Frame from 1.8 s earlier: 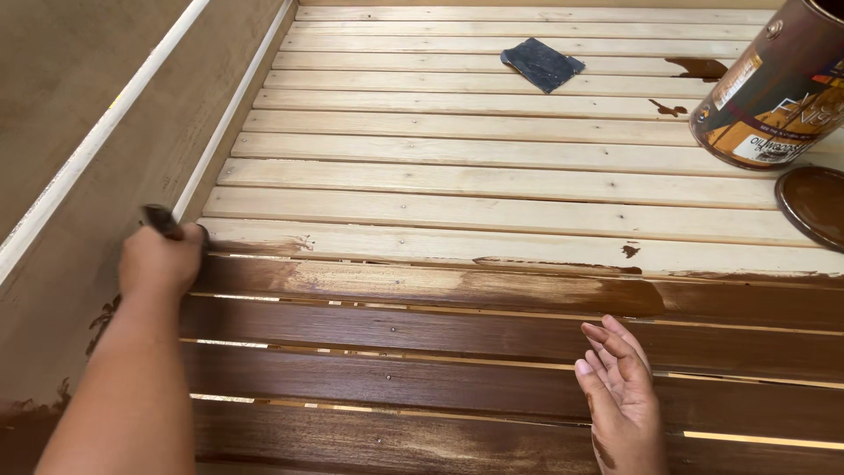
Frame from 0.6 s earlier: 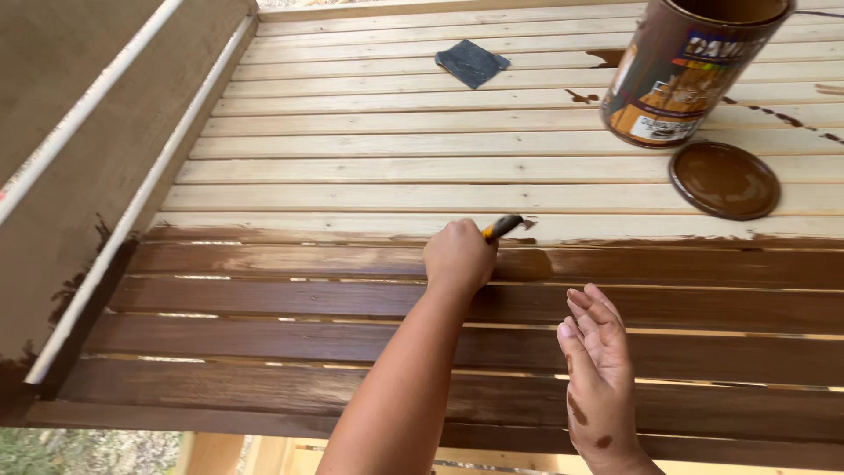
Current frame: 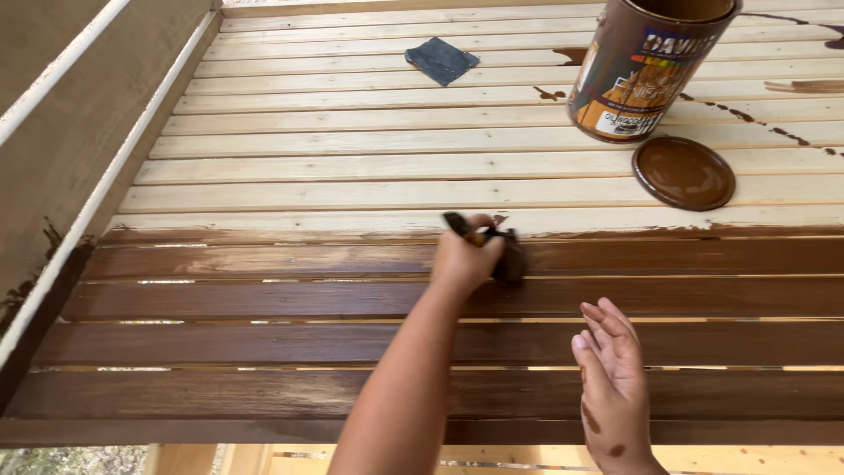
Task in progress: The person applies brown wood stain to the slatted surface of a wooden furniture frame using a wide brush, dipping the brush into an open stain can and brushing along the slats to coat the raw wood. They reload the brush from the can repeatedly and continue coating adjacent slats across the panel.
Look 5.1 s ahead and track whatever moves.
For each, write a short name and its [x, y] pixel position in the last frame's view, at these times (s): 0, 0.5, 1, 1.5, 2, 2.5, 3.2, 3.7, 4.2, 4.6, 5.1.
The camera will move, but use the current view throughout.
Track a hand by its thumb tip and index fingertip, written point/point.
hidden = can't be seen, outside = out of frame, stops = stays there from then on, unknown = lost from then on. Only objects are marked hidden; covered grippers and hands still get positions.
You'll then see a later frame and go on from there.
wide paintbrush with yellow and black handle: [485, 243] [178, 231] [360, 258] [163, 239] [428, 258] [136, 239] [349, 246] [136, 251] [518, 233] [402, 226] [77, 229]
left hand: [496, 240]/[489, 227] [191, 238]/[180, 235] [378, 249]/[381, 241] [168, 249]/[164, 245] [441, 247]/[445, 238] [155, 243]/[126, 250] [367, 231]/[360, 236] [155, 250]/[130, 253] [531, 257]/[502, 250] [416, 223]/[401, 237] [116, 227]/[62, 249]
right hand: [582, 341]/[591, 309] [512, 352]/[524, 324] [494, 346]/[507, 318] [492, 360]/[505, 327] [487, 360]/[500, 328] [484, 359]/[496, 328] [482, 360]/[493, 328] [476, 360]/[489, 329] [493, 376]/[489, 349] [498, 375]/[492, 351] [501, 376]/[494, 353]

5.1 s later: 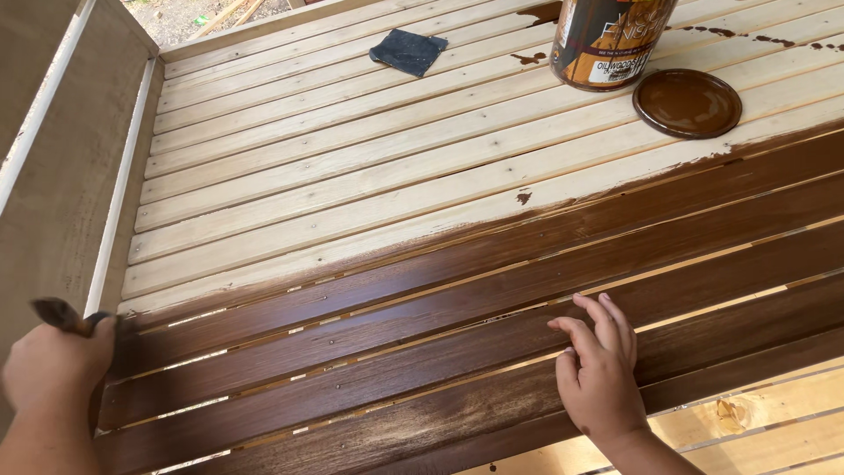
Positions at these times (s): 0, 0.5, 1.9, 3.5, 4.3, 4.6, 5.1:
wide paintbrush with yellow and black handle: [82, 326] [284, 269] [286, 261] hidden [785, 166] outside [820, 129]
left hand: [123, 311]/[72, 351] [288, 273]/[279, 285] [297, 256]/[281, 270] [324, 257]/[296, 272] [781, 167]/[760, 169] outside outside/[804, 142]
right hand: [569, 351]/[555, 330] [569, 340]/[567, 316] [572, 313]/[567, 287] [752, 314]/[749, 287] outside outside outside

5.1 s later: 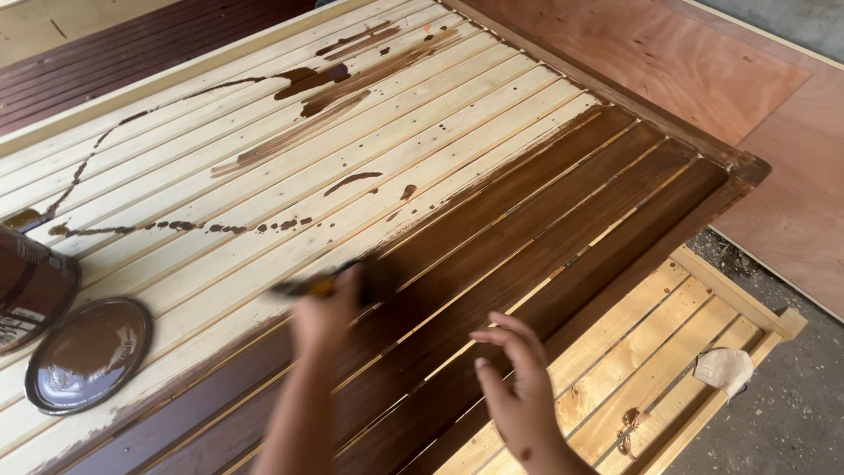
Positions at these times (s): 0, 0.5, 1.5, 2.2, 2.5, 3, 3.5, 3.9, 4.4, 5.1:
wide paintbrush with yellow and black handle: [332, 284] [347, 286] [379, 291] outside outside [447, 277] [523, 190] [386, 304] [564, 166] [510, 208]
left hand: [351, 278]/[336, 291] [240, 368]/[204, 373] [395, 275]/[377, 281] outside outside [454, 279]/[425, 283] [542, 175]/[523, 194] [397, 258]/[384, 276] [585, 147]/[561, 168] [528, 191]/[505, 205]
right hand: [480, 364]/[476, 340] [440, 364]/[436, 342] [466, 388]/[463, 365] outside outside [549, 332]/[545, 312] [641, 284]/[638, 265] [612, 266]/[608, 249] [673, 272]/[671, 252] [638, 279]/[634, 261]

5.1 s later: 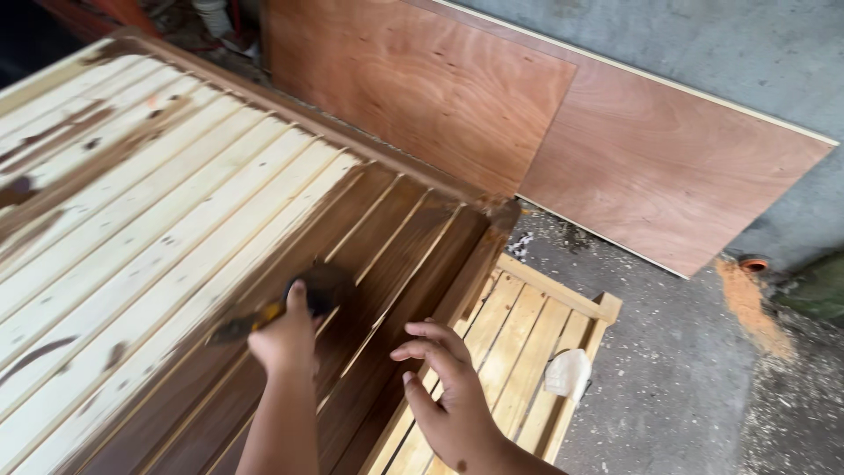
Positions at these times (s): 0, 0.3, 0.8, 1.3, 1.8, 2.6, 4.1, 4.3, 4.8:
wide paintbrush with yellow and black handle: [287, 305] [152, 474] outside outside [378, 270] [327, 318] outside outside hidden
left hand: [298, 283]/[286, 299] [164, 449]/[153, 458] outside outside [394, 263]/[378, 280] [339, 304]/[330, 314] outside outside unknown
right hand: [407, 378]/[397, 361] outside outside outside [471, 357]/[461, 340] [422, 376]/[410, 360] outside outside outside

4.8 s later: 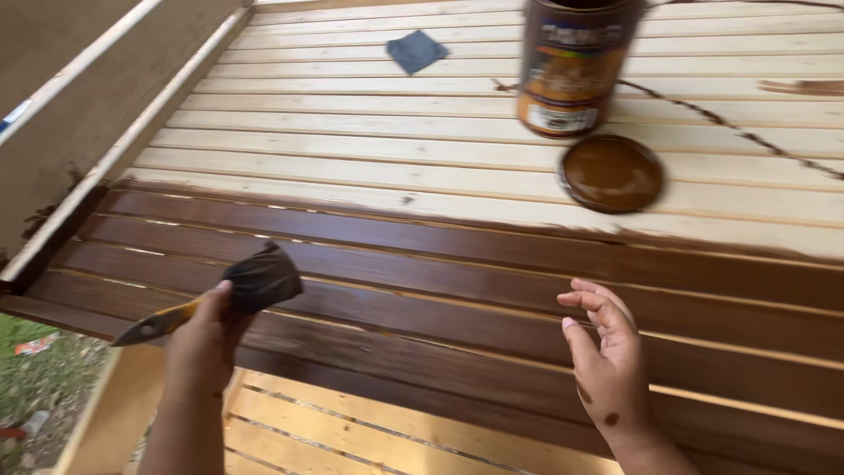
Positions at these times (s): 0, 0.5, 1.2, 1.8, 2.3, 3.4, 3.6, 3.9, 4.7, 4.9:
wide paintbrush with yellow and black handle: [218, 302] [165, 211] [252, 241] [160, 216] [418, 262] [471, 233] [384, 221] [164, 198] [218, 203] [251, 216]
left hand: [222, 286]/[234, 282] [176, 213]/[160, 198] [261, 233]/[266, 233] [168, 219]/[154, 203] [420, 265]/[414, 244] [478, 224]/[473, 225] [393, 210]/[393, 214] [181, 190]/[172, 201] [218, 209]/[218, 195] [260, 212]/[263, 202]
right hand: [570, 322]/[563, 304] [490, 287]/[485, 271] [457, 259]/[453, 242] [464, 264]/[458, 249] [522, 280]/[518, 260] [593, 356]/[588, 332] [507, 320]/[505, 299] [400, 287]/[398, 269] [372, 260]/[370, 243] [372, 259]/[370, 241]

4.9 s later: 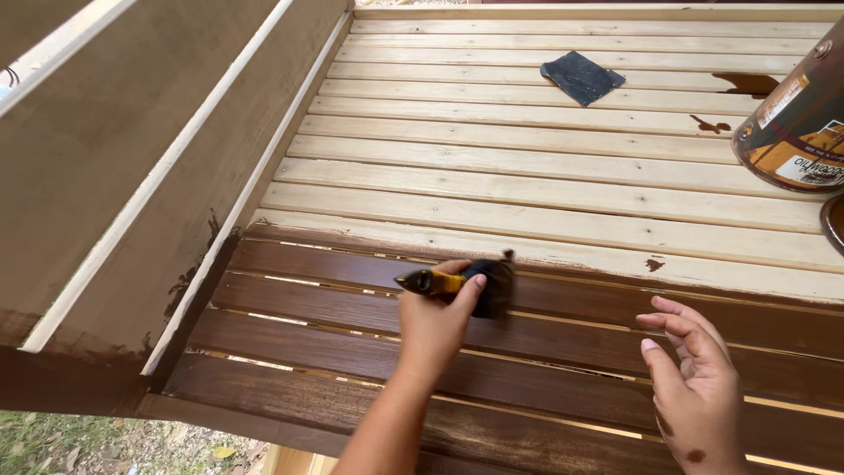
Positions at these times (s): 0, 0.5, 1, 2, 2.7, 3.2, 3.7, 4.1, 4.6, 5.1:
wide paintbrush with yellow and black handle: [459, 282] [519, 315] [759, 291] [742, 330] [665, 372] [663, 360] [677, 296] [714, 229] [683, 233] outside
left hand: [479, 279]/[468, 263] [513, 296]/[518, 294] [776, 286]/[754, 274] [714, 319]/[724, 320] [633, 376]/[647, 364] [637, 358]/[643, 356] [647, 300]/[656, 291] [696, 227]/[691, 220] [669, 237]/[662, 226] outside
right hand: [648, 344]/[643, 322] [761, 399]/[759, 377] outside outside outside outside outside outside [842, 171]/outside [813, 200]/outside

